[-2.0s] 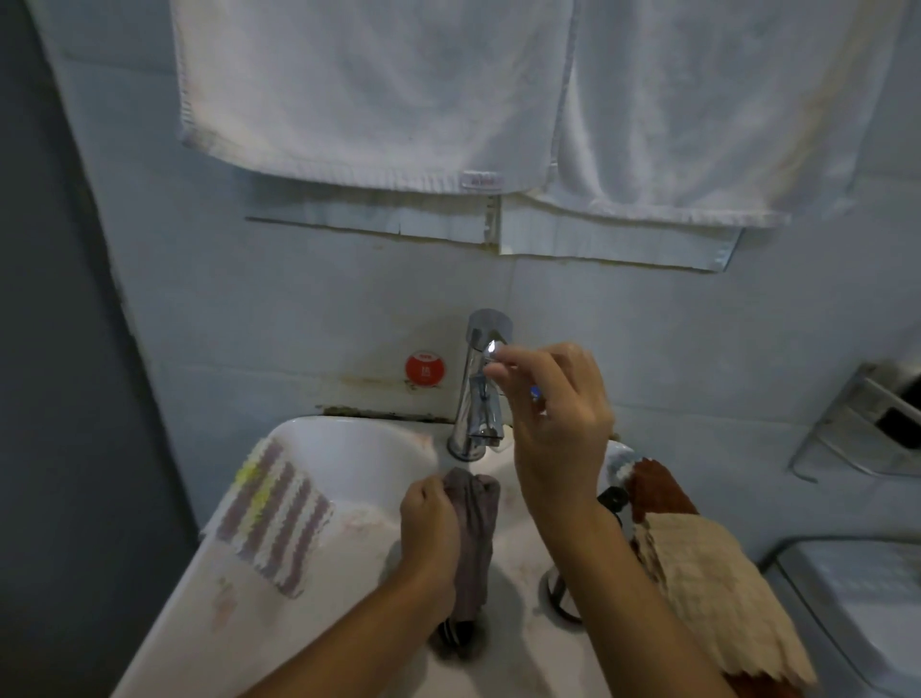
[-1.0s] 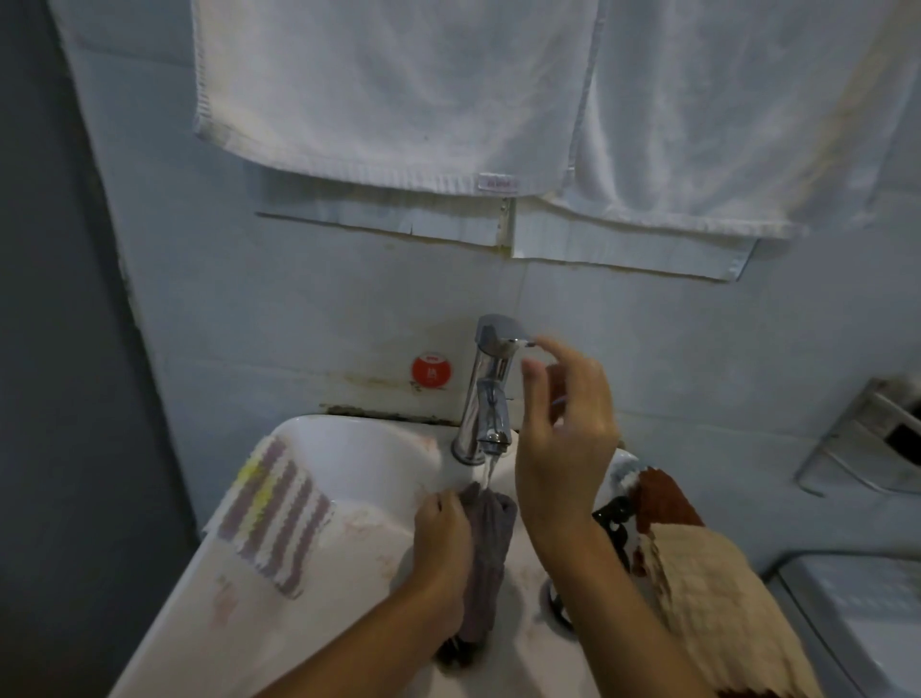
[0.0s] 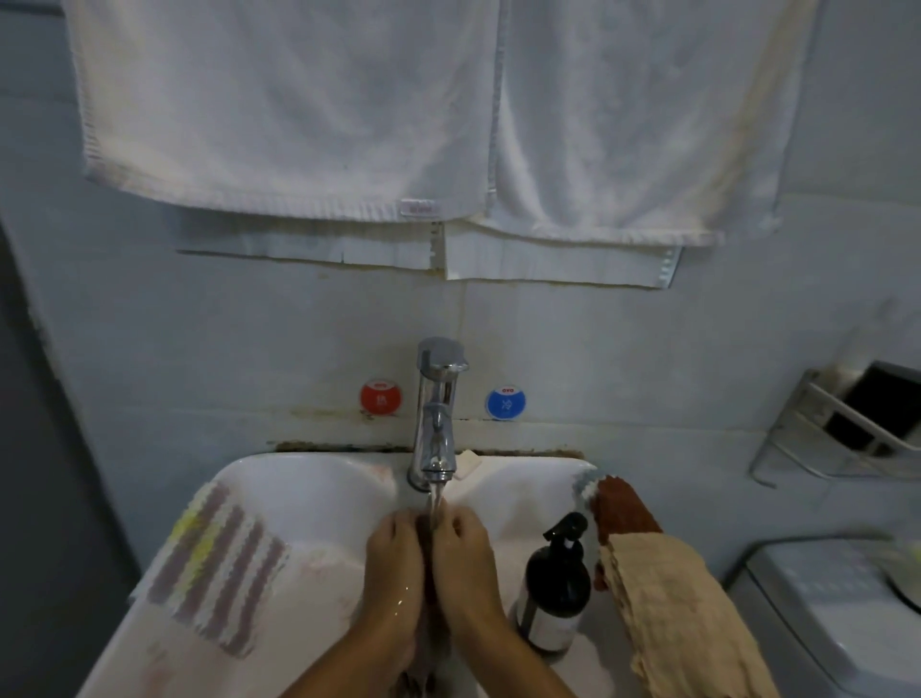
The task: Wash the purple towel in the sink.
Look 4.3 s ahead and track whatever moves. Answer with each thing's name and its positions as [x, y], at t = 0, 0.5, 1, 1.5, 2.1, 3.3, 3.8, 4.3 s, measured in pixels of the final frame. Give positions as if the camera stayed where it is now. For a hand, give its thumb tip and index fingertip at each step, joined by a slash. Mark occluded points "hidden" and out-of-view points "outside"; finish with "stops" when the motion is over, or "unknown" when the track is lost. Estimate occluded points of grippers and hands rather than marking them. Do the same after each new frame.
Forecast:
purple towel: [427, 576] [433, 629] [426, 536] [431, 536] [441, 613] [428, 567] [429, 579] [407, 557]
left hand: [421, 508]/[440, 533] [414, 512]/[438, 535] [396, 510]/[418, 513] [407, 522]/[430, 540] [413, 508]/[436, 532] [403, 529]/[405, 534] [390, 503]/[399, 504] [340, 458]/[360, 475]
right hand: [435, 503]/[422, 531] [441, 513]/[418, 544] [448, 474]/[432, 488] [435, 513]/[427, 539] [434, 500]/[419, 533] [427, 536]/[432, 552] [419, 541]/[439, 563] [436, 510]/[443, 533]

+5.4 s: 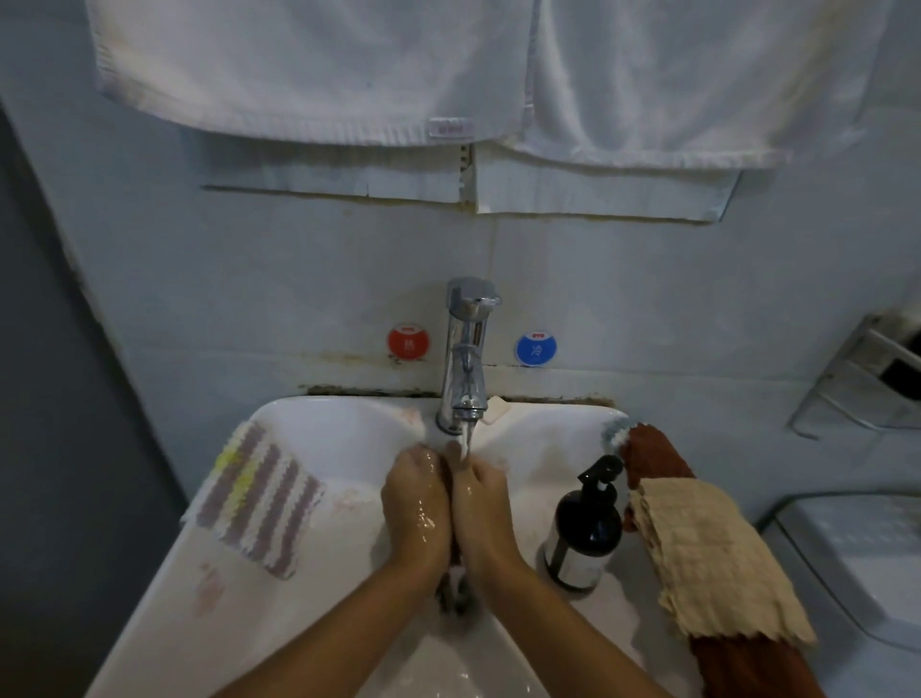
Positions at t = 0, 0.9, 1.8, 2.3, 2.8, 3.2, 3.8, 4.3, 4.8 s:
purple towel: [452, 518] [464, 522] hidden hidden [448, 494] [448, 493] [446, 491] [464, 517] [455, 512]
left hand: [429, 451]/[444, 470] [437, 462]/[456, 483] [447, 451]/[462, 473] [441, 466]/[462, 482] [428, 443]/[442, 455] [451, 464]/[465, 480] [369, 460]/[371, 460] [449, 445]/[469, 454] [419, 435]/[434, 454]
right hand: [447, 446]/[426, 469] [466, 472]/[450, 490] [467, 463]/[453, 478] [464, 466]/[448, 484] [459, 462]/[449, 480] [471, 455]/[447, 479] [496, 419]/[487, 448] [491, 402]/[477, 447] [474, 423]/[449, 445]

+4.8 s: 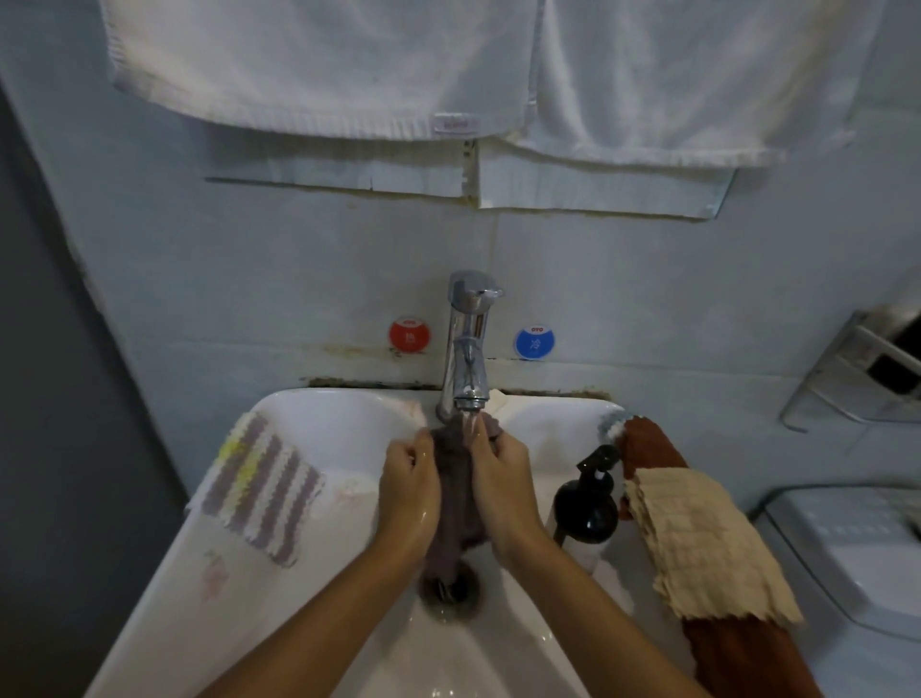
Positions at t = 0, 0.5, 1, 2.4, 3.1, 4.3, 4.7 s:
purple towel: [456, 501] [453, 565] [456, 545] [462, 535] [464, 510] [448, 442] [444, 449]
left hand: [420, 426]/[435, 444] [443, 445]/[461, 467] [435, 431]/[453, 457] [435, 440]/[459, 457] [399, 403]/[415, 429] [438, 427]/[456, 450] [439, 452]/[464, 464]
right hand: [475, 414]/[450, 436] [463, 431]/[440, 462] [460, 429]/[434, 459] [458, 428]/[441, 444] [440, 446]/[447, 465] [449, 448]/[432, 470] [456, 451]/[440, 479]

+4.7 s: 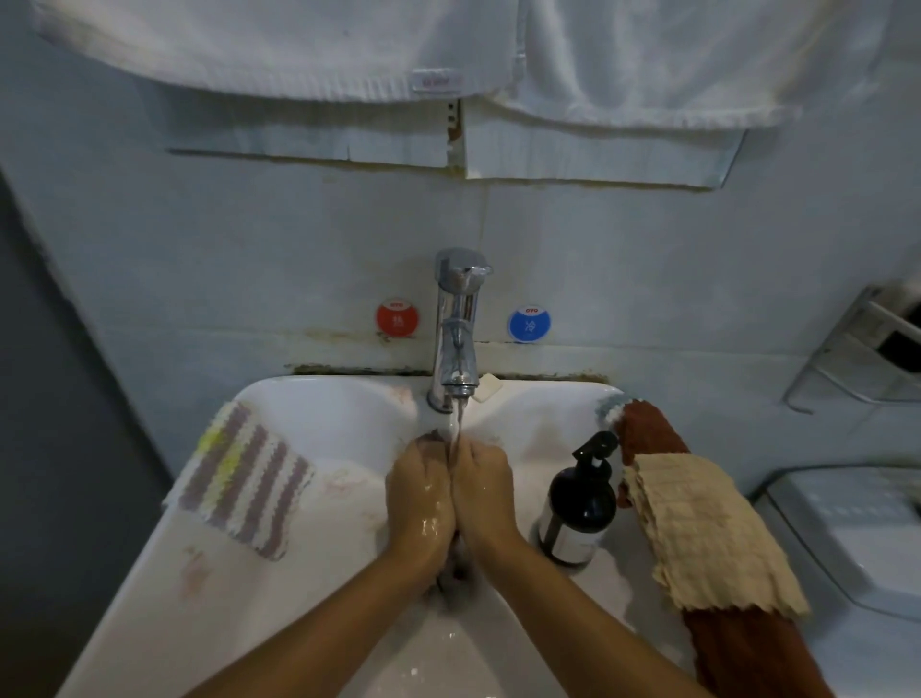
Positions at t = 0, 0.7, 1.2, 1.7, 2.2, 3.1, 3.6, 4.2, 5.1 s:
purple towel: [435, 438] [441, 444] [446, 448] [443, 440] [440, 432] [454, 457] [463, 471] [457, 464] [449, 454]
left hand: [429, 440]/[455, 452] [433, 424]/[455, 438] [429, 425]/[438, 425] [428, 440]/[437, 452] [424, 431]/[448, 445] [434, 435]/[455, 455] [425, 417]/[444, 444] [433, 425]/[454, 444] [424, 429]/[452, 428]
right hand: [448, 439]/[430, 469] [450, 432]/[436, 466] [463, 417]/[444, 440] [448, 444]/[431, 467] [448, 426]/[428, 456] [459, 435]/[439, 467] [499, 327]/[478, 267] [458, 423]/[437, 460] [462, 404]/[434, 430]

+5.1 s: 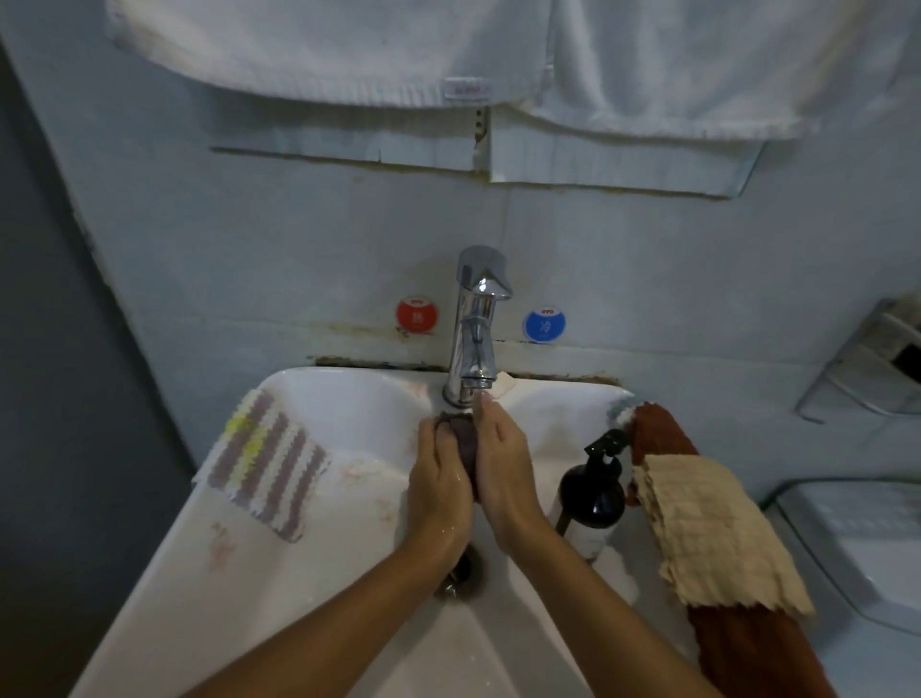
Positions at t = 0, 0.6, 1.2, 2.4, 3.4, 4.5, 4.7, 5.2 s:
purple towel: [463, 446] [467, 480] [429, 473] [465, 474] [434, 490] [421, 493] [424, 499] [423, 458]
left hand: [441, 422]/[467, 421] [445, 428]/[469, 453] [426, 373]/[442, 371] [425, 418]/[397, 406] [404, 386]/[431, 391] [411, 382]/[426, 400] [429, 424]/[456, 405] [405, 381]/[421, 360]
right hand: [478, 398]/[449, 423] [471, 437]/[450, 461] [437, 431]/[426, 431] [467, 411]/[470, 403] [444, 417]/[451, 393] [438, 414]/[443, 403] [444, 411]/[461, 407] [445, 423]/[469, 389]

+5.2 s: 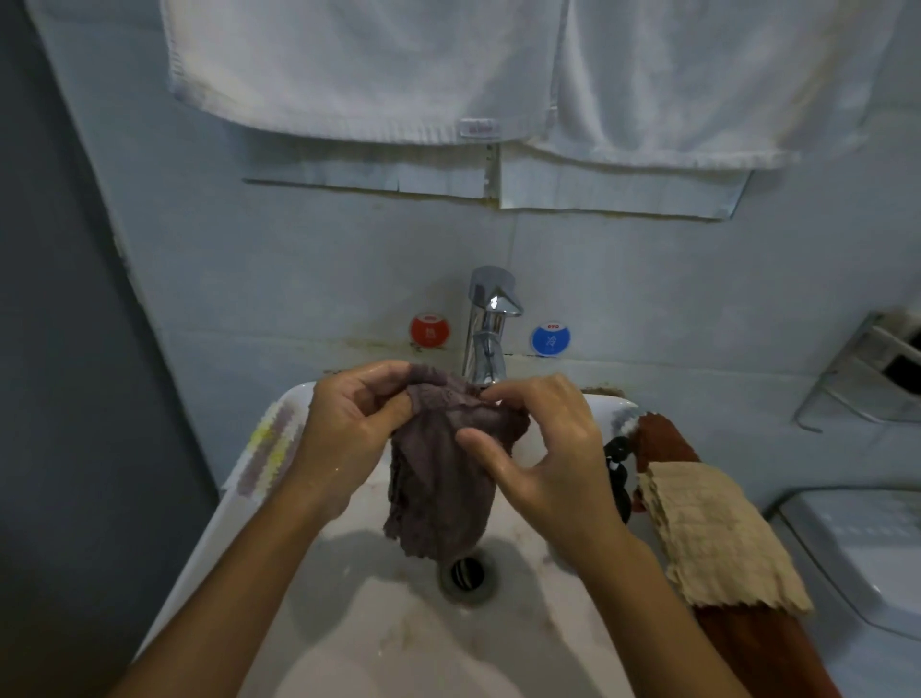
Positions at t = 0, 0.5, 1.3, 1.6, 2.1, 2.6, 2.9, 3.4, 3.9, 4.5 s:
purple towel: [443, 463] [425, 447] [442, 465] [451, 452] [463, 466] [472, 471] [458, 486] [414, 456] [393, 479] [450, 494]
left hand: [425, 392]/[440, 373] [402, 370]/[414, 364] [392, 373]/[407, 374] [394, 368]/[403, 373] [389, 375]/[403, 374] [399, 376]/[415, 376] [393, 370]/[409, 369] [361, 350]/[380, 350] [326, 370]/[349, 367] [394, 417]/[399, 425]
right hand: [464, 430]/[484, 399] [460, 445]/[466, 436] [490, 416]/[512, 420] [491, 417]/[504, 408] [500, 392]/[521, 392] [522, 389]/[527, 382] [534, 380]/[510, 399] [447, 484]/[478, 401] [450, 457]/[437, 462] [480, 443]/[463, 418]

